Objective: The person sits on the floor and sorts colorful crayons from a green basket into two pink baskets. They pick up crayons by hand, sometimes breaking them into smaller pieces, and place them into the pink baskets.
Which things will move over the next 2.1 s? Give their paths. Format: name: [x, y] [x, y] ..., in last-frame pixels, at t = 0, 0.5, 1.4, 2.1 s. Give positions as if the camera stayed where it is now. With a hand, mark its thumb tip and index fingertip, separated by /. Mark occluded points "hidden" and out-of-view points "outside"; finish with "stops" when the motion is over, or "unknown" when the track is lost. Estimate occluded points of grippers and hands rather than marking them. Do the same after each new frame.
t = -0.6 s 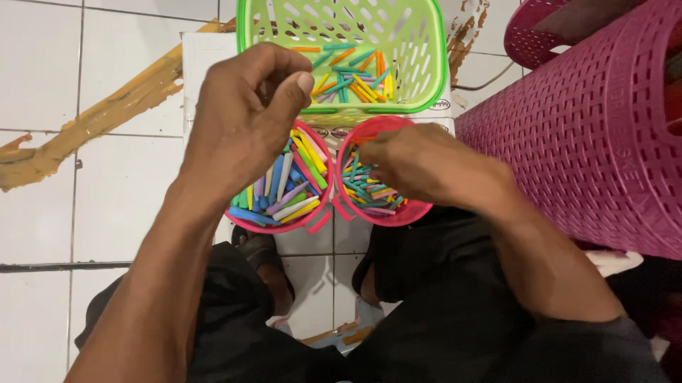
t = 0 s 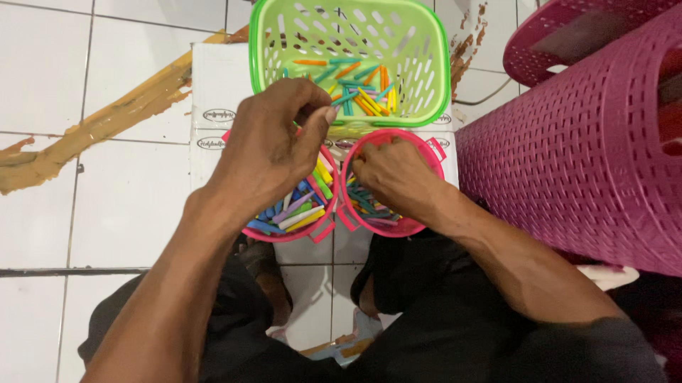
teal crayon: hidden hidden [310, 88] [334, 73]
left hand: [324, 112]/[329, 118] [294, 99]/[287, 96] [288, 101]/[275, 105] [313, 96]/[303, 53]
right hand: [369, 170]/[367, 171] [378, 138]/[366, 128] [315, 73]/[313, 77] [353, 79]/[347, 68]

